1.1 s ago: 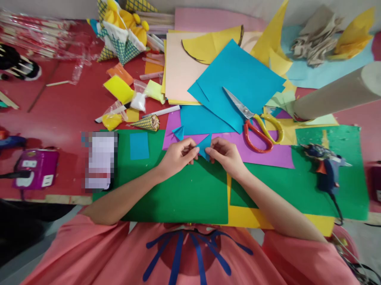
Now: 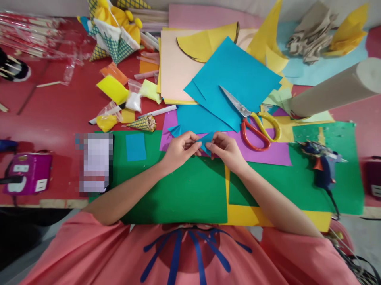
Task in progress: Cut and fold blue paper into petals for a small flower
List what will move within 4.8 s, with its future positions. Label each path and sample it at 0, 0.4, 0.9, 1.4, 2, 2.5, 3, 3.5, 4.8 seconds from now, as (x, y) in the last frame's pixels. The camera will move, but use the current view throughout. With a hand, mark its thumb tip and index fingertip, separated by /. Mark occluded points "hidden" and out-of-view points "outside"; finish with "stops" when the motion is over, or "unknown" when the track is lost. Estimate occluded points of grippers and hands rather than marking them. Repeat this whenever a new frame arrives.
folded blue paper petal: (207, 143) (207, 146) (209, 149) (208, 154) (206, 150) (204, 153) (204, 152) (205, 154) (201, 148)
left hand: (206, 143)/(199, 144) (205, 145)/(201, 144) (204, 148)/(206, 145) (197, 150)/(204, 149) (201, 141)/(197, 148) (204, 147)/(200, 151) (201, 148)/(199, 151) (202, 148)/(200, 152) (202, 143)/(199, 145)
right hand: (205, 144)/(211, 144) (207, 145)/(211, 148) (210, 145)/(211, 149) (208, 146)/(208, 150) (207, 144)/(210, 149) (206, 147)/(207, 151) stops

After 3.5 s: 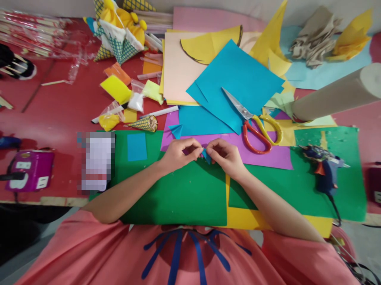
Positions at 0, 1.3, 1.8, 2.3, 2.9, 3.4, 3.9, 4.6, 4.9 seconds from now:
folded blue paper petal: (206, 155) (201, 150) (200, 144) (201, 145) (195, 143) (197, 144) stops
dark blue hot glue gun: (326, 166) (326, 166) (326, 166) (326, 161) (282, 138) (245, 142) stops
left hand: (203, 149)/(200, 153) (203, 145)/(200, 147) (201, 144)/(197, 149) (202, 146)/(197, 151) (195, 138)/(190, 146) (197, 140)/(193, 147) (200, 143)/(196, 148) stops
right hand: (207, 150)/(207, 152) (206, 152)/(207, 155) (214, 158)/(213, 154) (307, 165)/(319, 172) (264, 151)/(262, 148) (234, 147)/(233, 154) (233, 147)/(234, 156) stops

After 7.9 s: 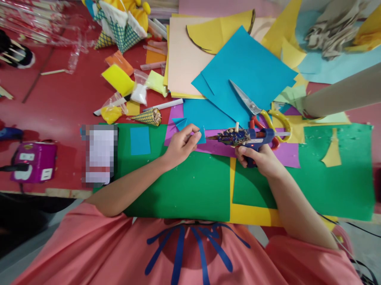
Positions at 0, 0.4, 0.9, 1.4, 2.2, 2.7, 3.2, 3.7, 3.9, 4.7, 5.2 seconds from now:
folded blue paper petal: (202, 135) (201, 135) (201, 134) (200, 133) (187, 130) (171, 121) (176, 126) (193, 129) (194, 129) (194, 129) (196, 134)
folded blue paper petal: (180, 123) (180, 123) (180, 123) (180, 123) (180, 123) (180, 123) (198, 134) (205, 156) (205, 156) (217, 148) (228, 131)
dark blue hot glue gun: (251, 142) (251, 142) (250, 142) (250, 142) (334, 158) (328, 158) stops
left hand: (201, 134)/(198, 139) (201, 133)/(197, 138) (200, 132)/(197, 138) (199, 130)/(196, 136) (183, 123)/(181, 137) (165, 111)/(169, 129) (171, 117)/(173, 134) (193, 124)/(187, 136) (192, 123)/(188, 136) (192, 124)/(189, 136) (200, 124)/(198, 140)
right hand: (236, 148)/(244, 157) (236, 148)/(243, 157) (236, 149)/(244, 158) (235, 149)/(243, 157) (337, 163)/(338, 173) (203, 132)/(195, 122) (203, 132)/(196, 129) (239, 140)/(225, 142) (224, 148)/(225, 146) (218, 154)/(221, 151) (221, 139)/(234, 139)

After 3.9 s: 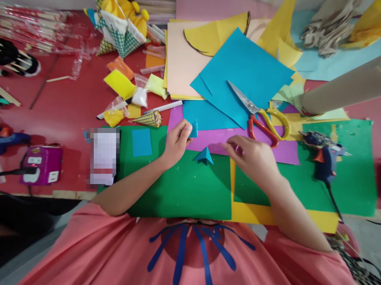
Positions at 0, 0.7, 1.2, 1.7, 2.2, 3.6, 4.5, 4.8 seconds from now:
folded blue paper petal: (193, 129) (193, 129) (196, 134) (199, 136) (204, 143) stops
folded blue paper petal: (205, 155) (217, 147) (226, 130) (212, 139) (213, 141) stops
left hand: (191, 124)/(188, 136) (192, 125)/(188, 136) (199, 124)/(197, 140) (203, 127)/(199, 140) (205, 137)/(196, 144) (205, 140)/(196, 146) stops
right hand: (223, 147)/(224, 145) (217, 153)/(220, 150) (220, 139)/(232, 138) (213, 143)/(215, 133) (215, 138)/(216, 141) (211, 142)/(215, 144) stops

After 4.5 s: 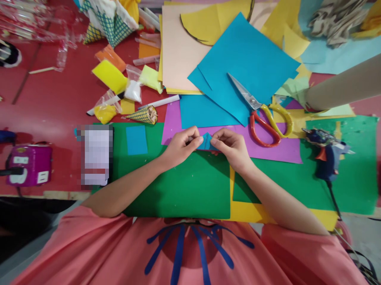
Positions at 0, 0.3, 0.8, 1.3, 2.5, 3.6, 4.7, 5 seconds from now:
left hand: (204, 138)/(194, 144) (204, 139)/(195, 144) (204, 137)/(195, 144) (204, 137)/(194, 144) (204, 138)/(195, 144) (202, 137)/(200, 133) (204, 141)/(200, 142) (205, 142)/(202, 143)
right hand: (209, 141)/(213, 142) (209, 141)/(213, 143) (210, 140)/(213, 142) (209, 140)/(213, 142) (209, 139)/(213, 141) (218, 133)/(215, 134) (211, 140)/(212, 136) (208, 142)/(210, 141)

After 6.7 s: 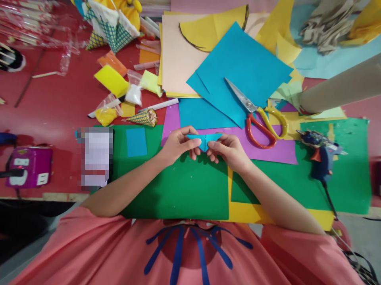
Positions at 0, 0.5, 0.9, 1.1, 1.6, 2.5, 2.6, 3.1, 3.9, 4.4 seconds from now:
folded blue paper petal: (211, 139) (212, 139) (212, 138) (212, 138) (212, 138) (209, 145) stops
left hand: (204, 142)/(198, 142) (209, 146)/(200, 153) (208, 144)/(200, 152) (209, 144)/(200, 153) (209, 142)/(199, 152) (202, 144)/(199, 147) stops

